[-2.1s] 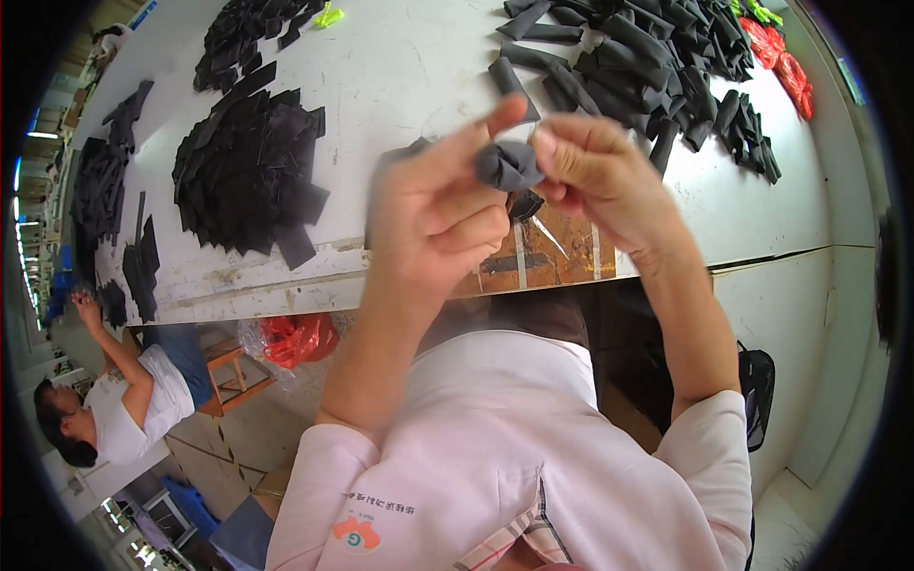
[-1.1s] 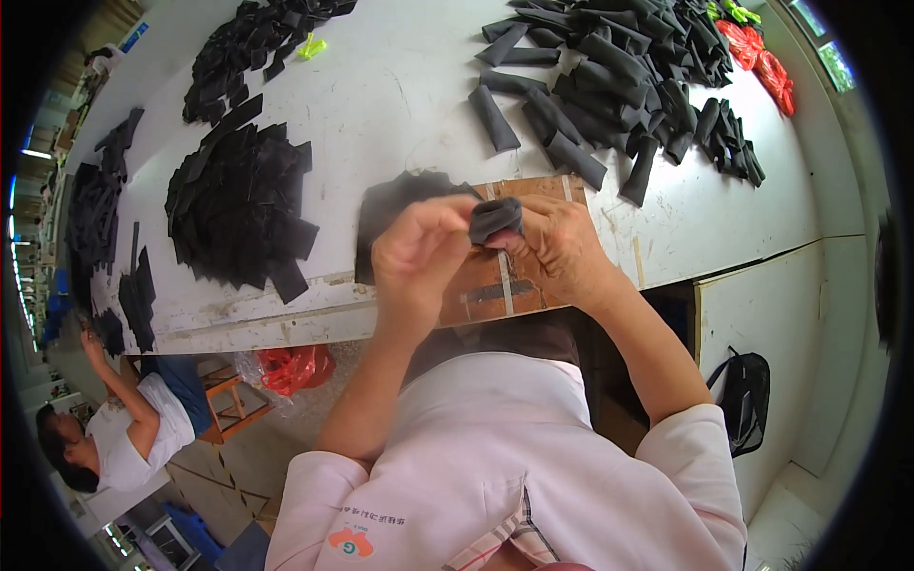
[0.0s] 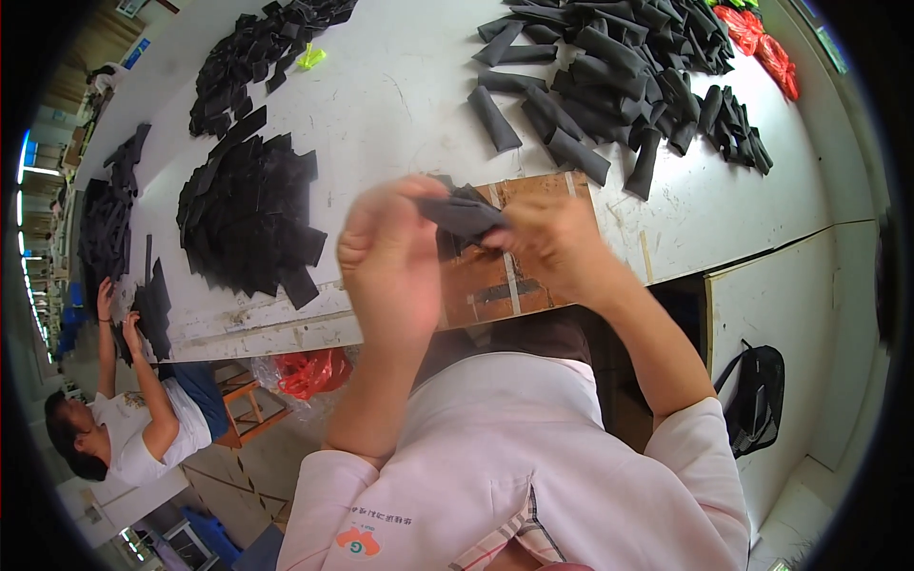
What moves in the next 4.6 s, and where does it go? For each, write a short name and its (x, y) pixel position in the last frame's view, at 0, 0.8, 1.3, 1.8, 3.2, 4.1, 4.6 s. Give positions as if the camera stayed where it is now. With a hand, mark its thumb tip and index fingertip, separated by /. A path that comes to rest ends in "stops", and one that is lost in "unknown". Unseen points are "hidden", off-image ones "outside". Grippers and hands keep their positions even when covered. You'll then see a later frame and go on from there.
black fabric sleeve: hidden (483, 236) (553, 233) (540, 283) (522, 287) (509, 297) (488, 270)
left hand: (387, 213)/(408, 200) (475, 259)/(475, 242) (508, 286)/(508, 279) (520, 286)/(518, 281) (508, 301)/(508, 292) (497, 297)/(495, 296) (470, 284)/(463, 266)
right hand: (490, 246)/(519, 235) (490, 214)/(512, 200) (555, 246)/(551, 234) (527, 302)/(530, 290) (545, 294)/(539, 282) (500, 312)/(517, 294) (504, 282)/(501, 263)

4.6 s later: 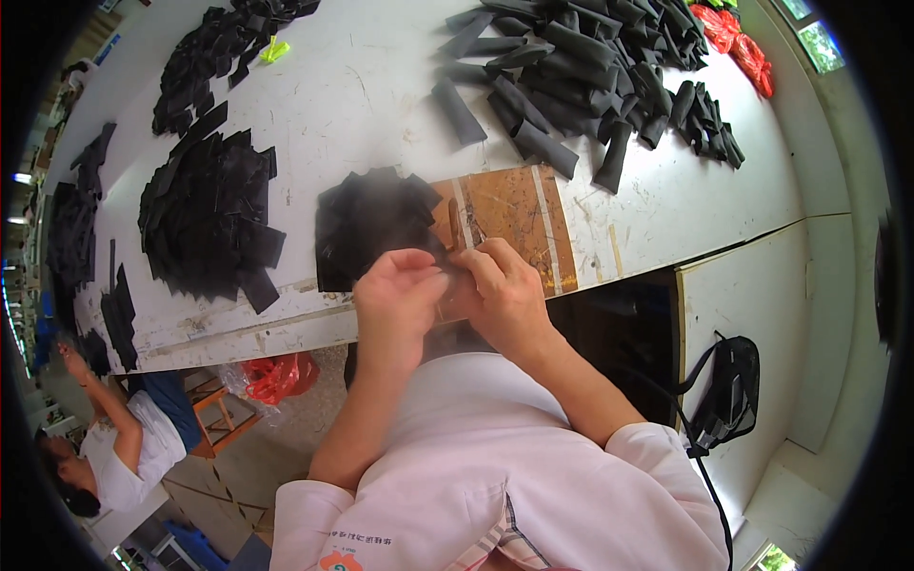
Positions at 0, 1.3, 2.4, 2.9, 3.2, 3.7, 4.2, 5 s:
black fabric sleeve: (450, 268) (463, 276) (481, 223) (455, 212) (442, 221) (474, 207) (441, 199) hidden
left hand: (431, 283)/(424, 264) (441, 285)/(439, 267) (467, 247)/(448, 199) (439, 215)/(437, 189) (415, 225)/(417, 209) (497, 218)/(484, 204) (374, 197)/(393, 197) (348, 234)/(353, 233)
right hand: (467, 280)/(464, 261) (478, 257)/(492, 272) (465, 190)/(462, 218) (475, 196)/(485, 190) (444, 270)/(474, 244) (456, 251)/(465, 241) (444, 254)/(467, 232) (423, 290)/(414, 277)

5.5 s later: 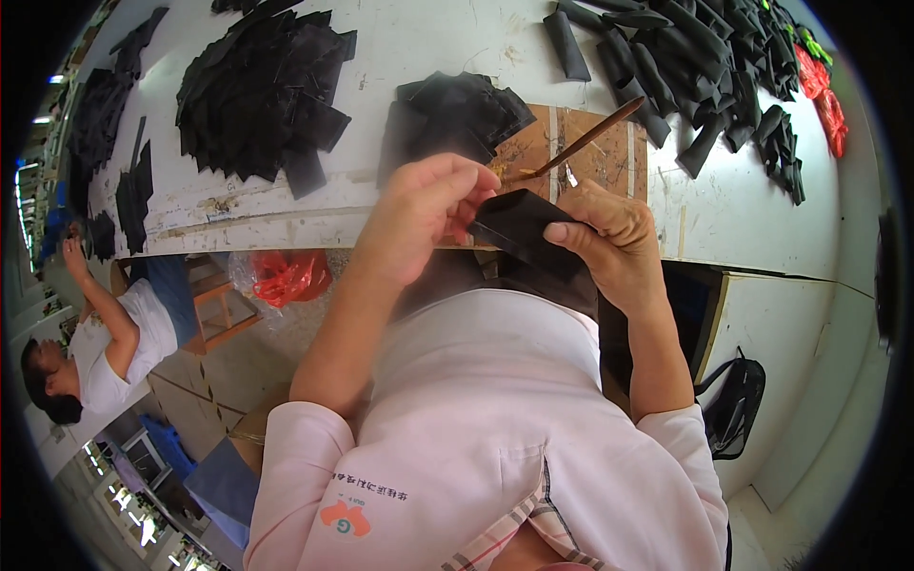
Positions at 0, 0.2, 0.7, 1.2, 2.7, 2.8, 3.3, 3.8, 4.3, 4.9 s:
black fabric sleeve: (531, 233) (540, 243) (551, 212) (565, 161) (563, 114) (559, 140) (540, 107) (582, 154) (525, 122) (580, 74)
left hand: (472, 164)/(490, 178) (495, 188)/(510, 187) (537, 216)/(534, 213) (534, 211)/(526, 188) (540, 90)/(582, 84) (539, 124)/(568, 123) (552, 106)/(546, 74) (607, 156)/(607, 142) (510, 64)/(537, 57) (434, 195)/(434, 179)
right hand: (547, 236)/(554, 223) (553, 241)/(561, 233) (538, 233)/(553, 206) (554, 218)/(556, 212) (610, 104)/(598, 137) (593, 126)/(583, 152) (569, 170)/(605, 144) (566, 179)/(574, 182) (548, 192)/(582, 171) (578, 172)/(574, 187)

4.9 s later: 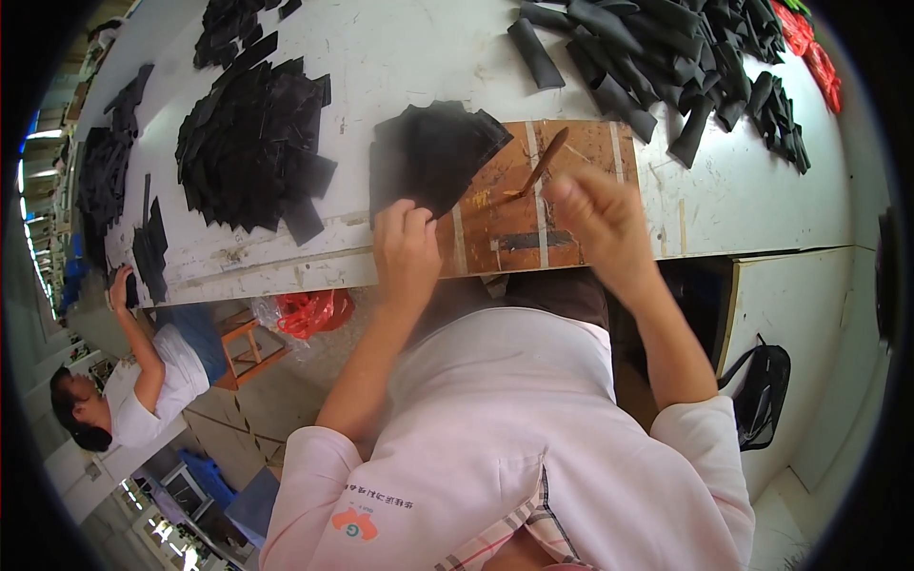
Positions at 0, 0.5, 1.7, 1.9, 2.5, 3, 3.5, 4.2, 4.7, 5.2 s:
black fabric sleeve: (550, 86) (586, 48) stops
black fabric sleeve: (433, 193) (505, 270) (526, 227) (520, 214) (529, 174) (519, 175) (545, 238) (545, 151) (551, 177) (533, 182)
left hand: (427, 226)/(425, 211) (475, 232)/(491, 227) (511, 232)/(511, 226) (507, 230)/(508, 222) (503, 244)/(498, 222) (511, 229)/(510, 194) (536, 230)/(537, 209) (496, 138)/(522, 121) (515, 153)/(518, 114) (519, 152)/(505, 113)
right hand: (552, 192)/(554, 207) (522, 258)/(533, 245) (525, 233)/(534, 222) (514, 237)/(527, 221) (546, 233)/(550, 229) (551, 206)/(547, 218) (560, 212)/(570, 217) (565, 123)/(553, 165) (550, 136)/(546, 170) (552, 151)/(544, 186)

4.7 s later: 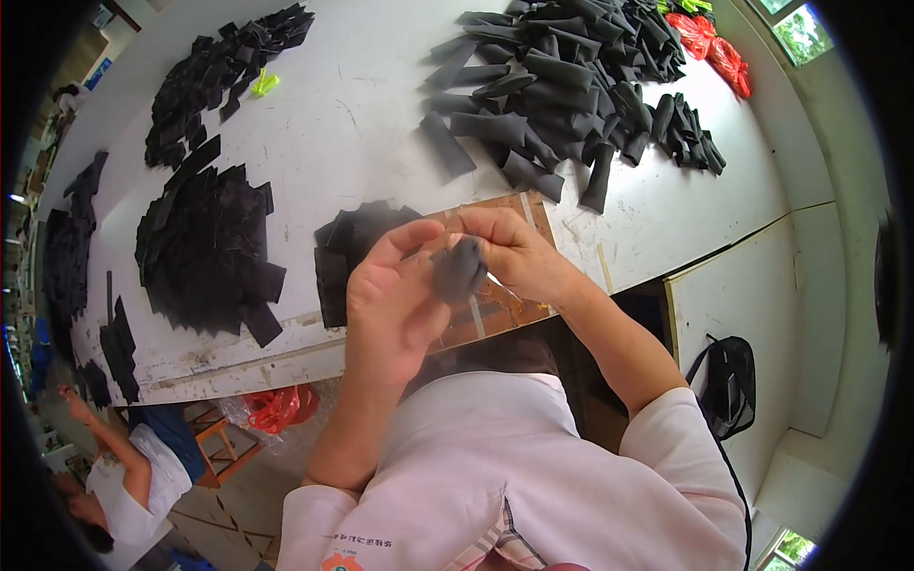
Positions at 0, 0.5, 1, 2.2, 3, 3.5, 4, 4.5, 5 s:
black fabric sleeve: (458, 270) (448, 272) (456, 273) (473, 248) (435, 267) hidden hidden hidden hidden
black fabric sleeve: hidden hidden hidden hidden hidden hidden (426, 272) (464, 300) (469, 309)
left hand: (423, 260)/(424, 219) (426, 258)/(413, 221) (443, 260)/(442, 249) (478, 253)/(467, 250) (384, 262)/(394, 246) (401, 262)/(381, 244) (405, 293)/(400, 292) (400, 345)/(391, 308) (426, 343)/(427, 323)
right hand: (450, 237)/(455, 262) (458, 243)/(459, 272) (441, 322)/(455, 253) (461, 303)/(467, 272) (453, 279)/(466, 274) (528, 131)/(494, 165) (442, 302)/(424, 303) (456, 292)/(443, 285) (456, 312)/(442, 303)

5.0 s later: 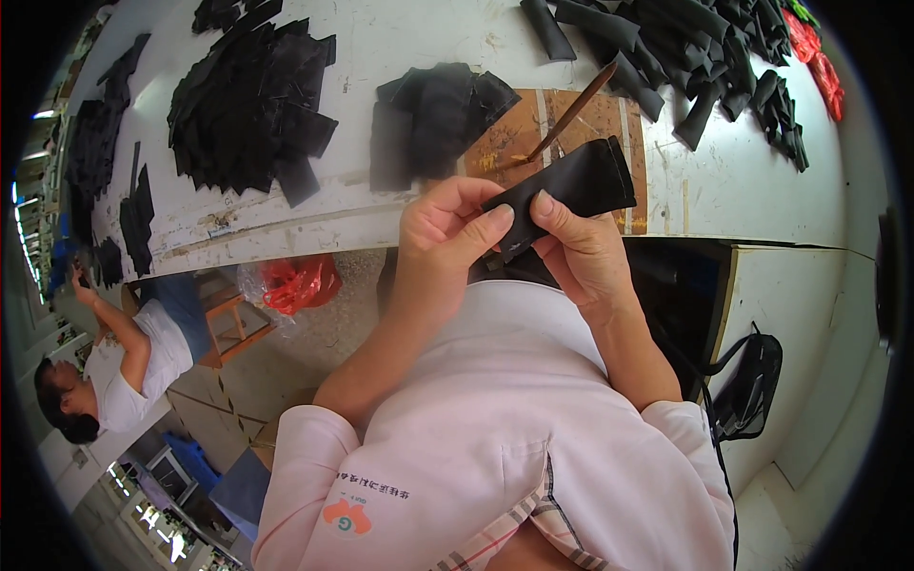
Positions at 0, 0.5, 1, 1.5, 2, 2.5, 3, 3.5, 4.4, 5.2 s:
black fabric sleeve: (561, 191) (577, 190) (528, 171) (504, 197) (538, 214) (559, 204) (555, 104) (563, 122) (581, 113) hidden
left hand: (502, 216)/(507, 195) (512, 229)/(517, 197) (489, 209)/(484, 199) (489, 197)/(489, 170) (514, 232)/(522, 183) (548, 195)/(550, 167) (513, 84)/(545, 66) (542, 123)/(523, 82) (609, 132)/(599, 122) (463, 164)/(436, 123)
right hand: (546, 190)/(527, 179) (565, 179)/(538, 174) (577, 211)/(587, 209) (530, 198)/(532, 190) (557, 192)/(550, 203) (568, 186)/(580, 182) (585, 91)/(564, 115) (568, 100)/(560, 134) (549, 160)/(553, 156) (648, 39)/(600, 70)

